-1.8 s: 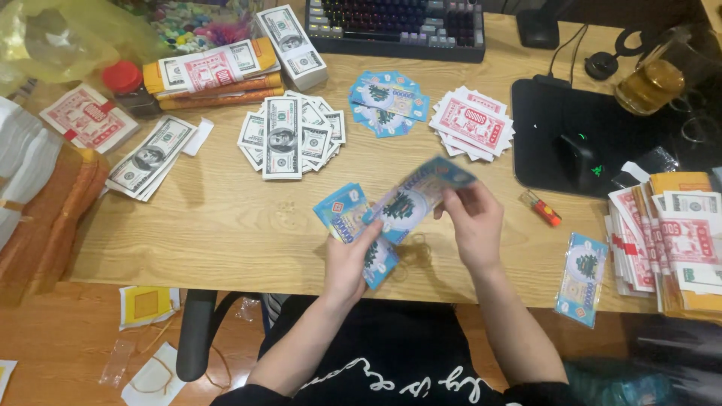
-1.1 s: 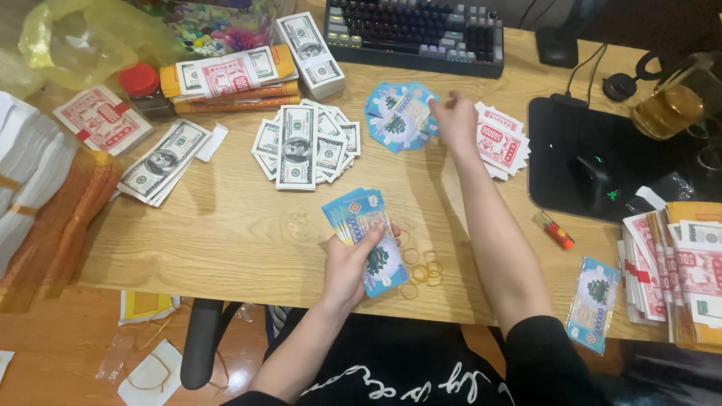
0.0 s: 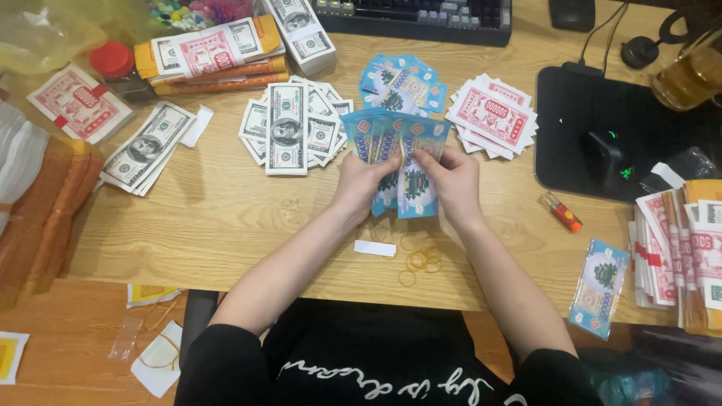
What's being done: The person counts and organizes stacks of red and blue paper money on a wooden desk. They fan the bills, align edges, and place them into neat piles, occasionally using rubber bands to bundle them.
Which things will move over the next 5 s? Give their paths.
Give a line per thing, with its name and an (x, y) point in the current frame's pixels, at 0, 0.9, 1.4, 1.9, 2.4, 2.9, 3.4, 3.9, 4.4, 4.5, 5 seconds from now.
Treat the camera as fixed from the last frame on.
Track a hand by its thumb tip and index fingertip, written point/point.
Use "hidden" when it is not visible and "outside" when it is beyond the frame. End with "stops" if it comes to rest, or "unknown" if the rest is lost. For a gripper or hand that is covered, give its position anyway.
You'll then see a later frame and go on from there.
stack of blue paper money: (375, 156) (372, 154) (349, 137) (356, 151) (371, 155) (367, 156) (359, 151) (368, 158) (368, 158) (369, 158) (361, 160)
small bunch of blue paper money: (421, 166) (416, 160) (386, 135) (402, 82) (405, 82) (405, 82) (405, 82) (405, 82) (405, 82) (405, 82) hidden
small bunch of blue paper money: hidden hidden hidden hidden (418, 137) (404, 155) (432, 141) (422, 149) (408, 157) (407, 158) (417, 84)
left hand: (409, 151)/(396, 146) (396, 136)/(391, 137) (376, 123)/(365, 120) (377, 122)/(363, 129) (384, 134)/(381, 132) (392, 148)/(381, 135) (381, 135)/(372, 131) (384, 130)/(384, 128) (397, 142)/(389, 136) (400, 147)/(387, 137) (374, 141)/(373, 135)
right hand: (414, 149)/(418, 153) (422, 145)/(418, 135) (407, 159)/(404, 157) (418, 100)/(418, 101) (413, 139)/(414, 136) (395, 157)/(398, 151) (421, 136)/(427, 123) (410, 141)/(411, 137) (412, 148)/(405, 133) (407, 152)/(403, 137) (461, 90)/(463, 95)

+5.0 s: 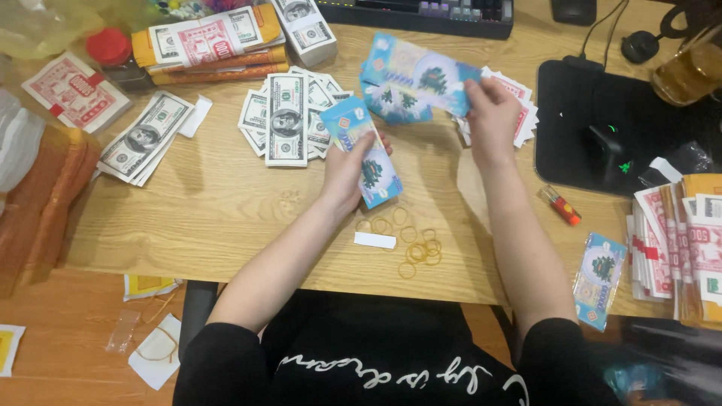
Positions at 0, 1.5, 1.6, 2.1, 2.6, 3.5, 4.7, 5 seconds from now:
small bunch of blue paper money: hidden (407, 154) (402, 156) (401, 160) (429, 135) (414, 152) (419, 70) (408, 77)
left hand: (376, 133)/(375, 127) (397, 144)/(387, 132) (398, 150)/(392, 136) (401, 151)/(393, 134) (391, 135)/(380, 129) (402, 135)/(393, 128) (368, 121)/(359, 125) (385, 130)/(375, 128)
right hand: (464, 82)/(466, 87) (402, 145)/(410, 147) (397, 148)/(404, 142) (395, 151)/(401, 140) (437, 121)/(439, 120) (410, 138)/(411, 131) (425, 82)/(429, 84) (395, 127)/(401, 120)

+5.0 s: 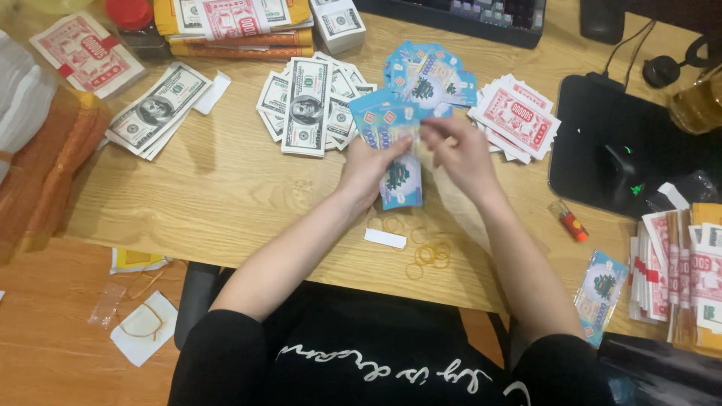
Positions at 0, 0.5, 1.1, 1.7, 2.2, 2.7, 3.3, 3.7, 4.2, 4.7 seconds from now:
stack of blue paper money: (389, 149) (399, 148) (418, 147) (406, 149) (409, 153) (416, 157) (385, 134) (382, 140) (407, 154) (401, 151)
small bunch of blue paper money: hidden (466, 144) (471, 152) (456, 160) (472, 151) (458, 158) (454, 68) (451, 81) stops
small bunch of blue paper money: hidden hidden hidden hidden hidden hidden hidden hidden (450, 145) (442, 157)
left hand: (413, 130)/(400, 126) (428, 137)/(421, 136) (446, 140)/(436, 141) (440, 156)/(429, 144) (432, 130)/(428, 138) (449, 144)/(438, 146) (395, 115)/(396, 114) (401, 121)/(390, 123) (420, 133)/(413, 138) (433, 155)/(424, 141)
right hand: (421, 128)/(427, 121) (459, 137)/(460, 152) (456, 137)/(462, 134) (437, 150)/(448, 130) (456, 135)/(460, 128) (457, 141)/(456, 128) (470, 101)/(471, 98) (461, 90)/(472, 86) (455, 136)/(461, 136) (431, 158)/(442, 145)

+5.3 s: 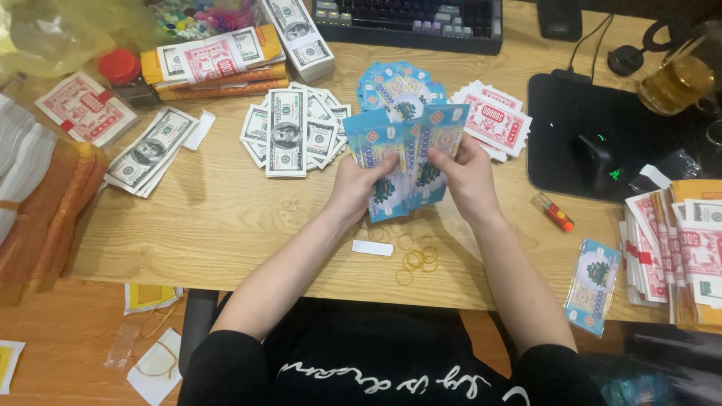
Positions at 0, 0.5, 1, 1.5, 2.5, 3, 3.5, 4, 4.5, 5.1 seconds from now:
small bunch of blue paper money: (434, 153) (423, 160) (421, 160) (418, 167) (427, 103) (426, 80) (412, 100) stops
small bunch of blue paper money: hidden hidden hidden hidden hidden hidden hidden (442, 148) (408, 169) (442, 152)
left hand: (401, 150)/(394, 147) (397, 138)/(399, 149) (399, 137)/(404, 149) (412, 153)/(408, 154) (381, 143)/(378, 137) (385, 152)/(385, 148) (404, 153)/(398, 152) (401, 151)/(400, 149) (409, 169)/(401, 161) (403, 156)/(401, 159)
right hand: (424, 148)/(435, 133) (414, 149)/(417, 143) (413, 148)/(416, 137) (428, 157)/(425, 136) (451, 106)/(457, 106) (452, 78)/(459, 87) (395, 171)/(401, 145) (447, 134)/(444, 142) (404, 168)/(412, 153) (448, 136)/(459, 121)

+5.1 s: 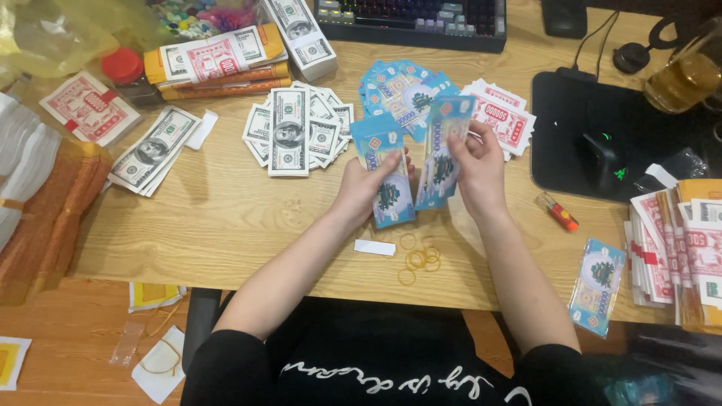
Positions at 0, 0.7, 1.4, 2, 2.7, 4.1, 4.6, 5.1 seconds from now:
stack of blue paper money: (382, 169) (380, 171) (382, 172) (389, 177) (388, 179) (391, 184) (399, 200) (399, 200)
small bunch of blue paper money: (443, 152) (425, 167) (425, 166) (428, 167) (467, 142) (442, 170) (434, 171) (462, 158)
left hand: (404, 156)/(402, 159) (408, 149)/(402, 155) (406, 140)/(405, 153) (425, 165)/(414, 166) (405, 169)/(400, 161) (412, 186)/(412, 168) (416, 200)/(422, 180) (416, 197)/(422, 182)
right hand: (449, 137)/(460, 121) (418, 153)/(420, 150) (418, 151)/(422, 146) (431, 149)/(437, 132) (469, 136)/(468, 116) (419, 161)/(417, 147) (424, 161)/(420, 146) (444, 150)/(443, 136)

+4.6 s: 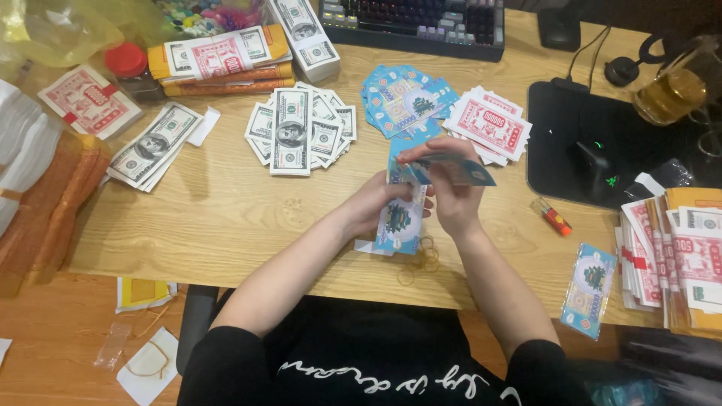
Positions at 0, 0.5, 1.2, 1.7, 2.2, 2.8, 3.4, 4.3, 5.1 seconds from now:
stack of blue paper money: (403, 200) (402, 200) (396, 179) (355, 152) (370, 162) (372, 162) (392, 174) (385, 161) (379, 161)
small bunch of blue paper money: (444, 169) (471, 158) (471, 140) (411, 126) (432, 124) (407, 93) stops
small bunch of blue paper money: hidden hidden hidden hidden hidden hidden hidden (435, 154) (417, 164)
left hand: (420, 200)/(425, 181) (419, 198)/(425, 183) (422, 169)/(417, 158) (383, 132)/(366, 125) (393, 144)/(380, 133) (382, 141)/(384, 138) (410, 145)/(414, 155) (407, 145)/(402, 142) (407, 158)/(397, 141)
right hand: (431, 160)/(429, 146) (451, 151)/(451, 137) (476, 132)/(482, 101) (472, 142)/(475, 125) (435, 123)/(435, 133) (414, 87)/(412, 82) (393, 177)/(406, 140) (439, 140)/(432, 147) (405, 162)/(417, 138)

